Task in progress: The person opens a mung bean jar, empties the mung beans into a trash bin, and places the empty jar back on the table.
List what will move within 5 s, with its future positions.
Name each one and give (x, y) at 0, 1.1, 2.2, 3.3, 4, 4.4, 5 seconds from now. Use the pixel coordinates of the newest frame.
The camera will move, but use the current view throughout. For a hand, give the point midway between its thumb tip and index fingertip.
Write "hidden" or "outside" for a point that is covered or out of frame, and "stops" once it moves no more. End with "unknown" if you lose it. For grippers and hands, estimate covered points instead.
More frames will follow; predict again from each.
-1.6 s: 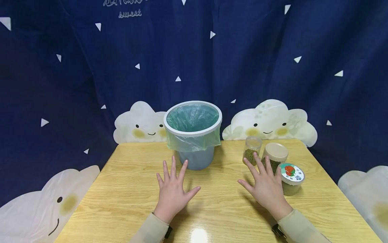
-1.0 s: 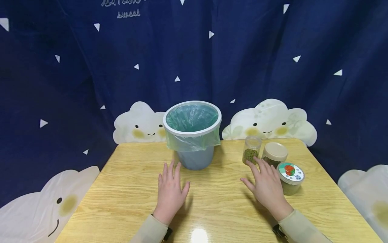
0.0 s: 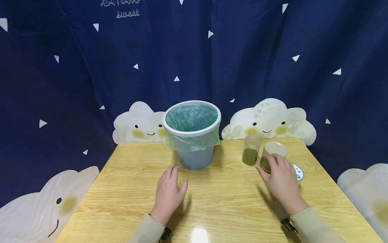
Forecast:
clear plastic jar of mung beans: (288, 182) (288, 182) (283, 181) (272, 175) (256, 169) (244, 171) (234, 178)
round lid with red fruit label: (293, 172) (293, 172) (289, 171) (278, 164) (261, 159) (249, 162) (238, 171)
left hand: (186, 172) (184, 172) (184, 171) (186, 169) (193, 169) (200, 171) (208, 176)
right hand: (262, 162) (281, 165) (282, 168) (272, 161) (253, 157) (241, 160) (231, 167)

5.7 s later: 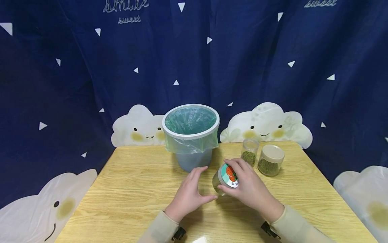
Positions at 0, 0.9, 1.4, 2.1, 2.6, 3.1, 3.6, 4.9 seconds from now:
clear plastic jar of mung beans: (225, 182) (216, 187) (216, 188) (216, 189) (217, 191) (216, 193) (216, 195) (214, 191)
round lid with red fruit label: (230, 175) (223, 183) (222, 185) (223, 185) (225, 185) (225, 188) (225, 190) (223, 185)
left hand: (214, 181) (221, 186) (221, 186) (221, 189) (222, 191) (222, 193) (222, 195) (219, 192)
right hand: (223, 174) (215, 181) (214, 184) (215, 185) (216, 185) (217, 185) (216, 189) (220, 185)

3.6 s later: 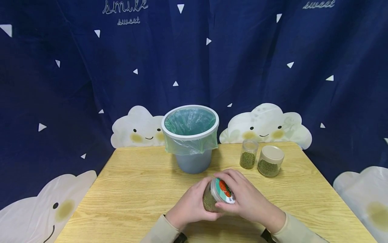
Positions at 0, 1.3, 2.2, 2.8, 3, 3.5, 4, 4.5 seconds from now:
right hand: (216, 190) (220, 186) (222, 194) (223, 186) (222, 186) (222, 188) stops

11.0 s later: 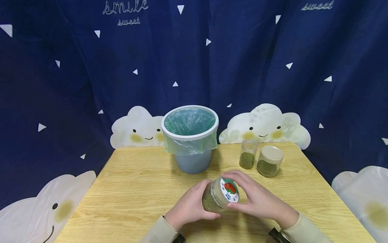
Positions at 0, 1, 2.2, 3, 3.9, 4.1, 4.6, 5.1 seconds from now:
clear plastic jar of mung beans: (216, 196) (213, 193) (209, 193) (209, 193) (209, 193) (208, 193) stops
round lid with red fruit label: (229, 190) (242, 190) (252, 199) (255, 203) stops
left hand: (219, 198) (214, 195) (212, 195) (212, 195) (211, 195) stops
right hand: (226, 190) (236, 189) (247, 199) (249, 202) (249, 203) (249, 202) (249, 191) (249, 178)

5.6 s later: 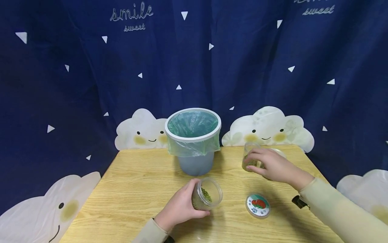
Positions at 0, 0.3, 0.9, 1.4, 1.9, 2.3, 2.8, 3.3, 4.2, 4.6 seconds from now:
right hand: (246, 167) (246, 154) (241, 139) (236, 132) (224, 133) (217, 134) (215, 135) (214, 135) stops

